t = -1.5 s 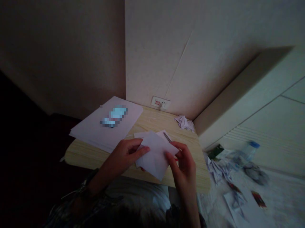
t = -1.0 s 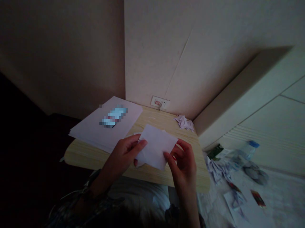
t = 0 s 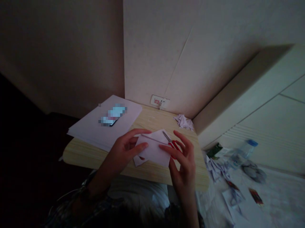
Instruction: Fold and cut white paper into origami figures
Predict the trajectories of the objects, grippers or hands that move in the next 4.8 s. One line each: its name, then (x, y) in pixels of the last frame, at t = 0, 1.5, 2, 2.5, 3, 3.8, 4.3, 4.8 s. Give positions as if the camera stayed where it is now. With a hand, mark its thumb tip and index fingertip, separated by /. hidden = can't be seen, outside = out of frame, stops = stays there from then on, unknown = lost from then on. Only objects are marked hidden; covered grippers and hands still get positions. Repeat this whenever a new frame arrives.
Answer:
small creased white paper square: (154, 150) (155, 158) (158, 152) (154, 146) (154, 152) (154, 151) (150, 149) (148, 147)
left hand: (150, 143)/(148, 133) (153, 145)/(151, 128) (157, 149)/(164, 137) (153, 139)/(154, 134) (155, 145)/(156, 145) (155, 146)/(154, 139) (154, 143)/(147, 123) (150, 140)/(147, 127)
right hand: (168, 154)/(162, 147) (169, 147)/(168, 150) (171, 146)/(172, 144) (169, 147)/(177, 135) (170, 146)/(168, 153) (168, 148)/(172, 142) (161, 149)/(163, 142) (159, 147)/(158, 142)

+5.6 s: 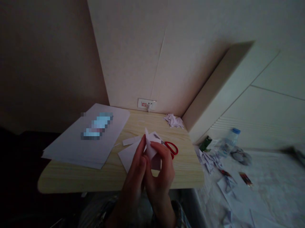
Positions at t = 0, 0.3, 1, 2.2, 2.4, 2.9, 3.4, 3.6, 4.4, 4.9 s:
small creased white paper square: (150, 151) (145, 146) (143, 173) (142, 179) (143, 177) (146, 178) (146, 179) (146, 178) (146, 185) (144, 182)
left hand: (143, 154)/(144, 140) (134, 149)/(136, 143) (142, 156)/(147, 154) (140, 163)/(142, 161) (140, 161)/(143, 162) (142, 161)/(147, 164) (143, 163)/(147, 166) (142, 165)/(148, 167) (143, 171)/(145, 177) (144, 168)/(145, 175)
right hand: (148, 156)/(150, 147) (142, 161)/(135, 157) (152, 157)/(155, 145) (153, 154)/(153, 159) (153, 154)/(153, 158) (152, 154)/(152, 159) (148, 159)/(150, 151) (146, 163)/(149, 158) (148, 162)/(147, 173) (144, 162)/(145, 171)

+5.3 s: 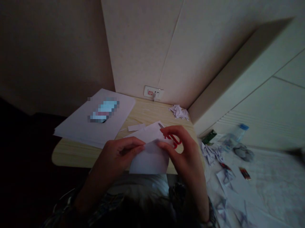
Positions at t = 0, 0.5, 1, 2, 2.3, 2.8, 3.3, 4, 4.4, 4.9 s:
small creased white paper square: (150, 158) (149, 162) (147, 164) (155, 159) (153, 159) (148, 158) (150, 143) (149, 143) (148, 145) (156, 149)
left hand: (147, 146)/(148, 151) (152, 143)/(154, 149) (149, 141)/(152, 147) (157, 159)/(154, 144) (152, 147)/(154, 137) (144, 134)/(145, 129) (146, 139)/(152, 132) (143, 134)/(151, 130) (142, 134)/(151, 132) (151, 145)/(155, 145)
right hand: (158, 140)/(160, 138) (156, 143)/(158, 142) (158, 143)/(154, 146) (165, 142)/(166, 141) (169, 140)/(168, 139) (160, 145)/(160, 143) (160, 141)/(164, 137) (157, 142)/(152, 139) (156, 143)/(149, 141) (156, 142)/(161, 127)

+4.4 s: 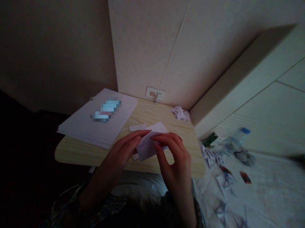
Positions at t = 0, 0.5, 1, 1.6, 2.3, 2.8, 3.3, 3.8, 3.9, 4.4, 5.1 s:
small creased white paper square: (149, 145) (157, 150) (153, 152) (153, 153) (150, 163) (154, 157) (152, 157) (153, 153) (152, 150) (149, 143) (153, 146)
left hand: (144, 135)/(153, 132) (152, 146)/(156, 146) (151, 142)/(153, 147) (148, 138)/(152, 142) (154, 148)/(154, 151) (153, 149)/(153, 144) (151, 146)/(151, 147) (147, 142)/(148, 142) (145, 139)/(146, 139) (145, 141)/(139, 132) (149, 143)/(141, 154)
right hand: (157, 144)/(151, 142) (157, 143)/(163, 128) (156, 144)/(156, 143) (164, 145)/(165, 141) (159, 147)/(159, 150) (166, 143)/(166, 148) (158, 153)/(161, 155) (160, 150)/(165, 152) (163, 147)/(166, 150) (161, 147)/(167, 157) (166, 145)/(164, 149)

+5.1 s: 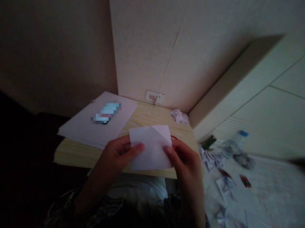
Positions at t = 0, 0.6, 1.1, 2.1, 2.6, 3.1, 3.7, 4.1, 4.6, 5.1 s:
small creased white paper square: (151, 148) (147, 153) (149, 152) (147, 157) (148, 160) (148, 161) (150, 158) (152, 158) (153, 157) (152, 159)
left hand: (146, 145)/(139, 155) (142, 138)/(140, 137) (146, 148)/(146, 141) (144, 145)/(145, 148) (150, 149)/(151, 149) (148, 150)/(150, 147) (149, 151)/(151, 153) (149, 151)/(152, 152) (154, 150)/(153, 151) (155, 146)/(154, 155)
right hand: (163, 147)/(161, 151) (158, 147)/(159, 158) (159, 146)/(161, 159) (159, 145)/(164, 133) (156, 145)/(152, 151) (153, 148)/(151, 153) (160, 148)/(158, 154) (165, 147)/(164, 153) (162, 148)/(163, 152) (162, 149)/(155, 150)

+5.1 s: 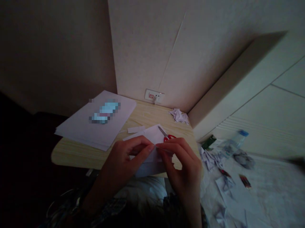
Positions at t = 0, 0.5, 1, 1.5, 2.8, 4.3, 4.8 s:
small creased white paper square: (151, 160) (152, 163) (151, 169) (150, 162) (150, 159) (145, 157) (144, 156)
left hand: (155, 146)/(154, 156) (156, 146)/(155, 157) (153, 150)/(148, 163) (149, 142)/(151, 154) (156, 153)/(155, 149) (153, 154)/(147, 141) (150, 149)/(141, 142)
right hand: (162, 150)/(155, 150) (166, 150)/(158, 148) (165, 154)/(158, 156) (165, 157)/(152, 152) (157, 151)/(159, 157) (159, 146)/(162, 156) (157, 144)/(156, 155)

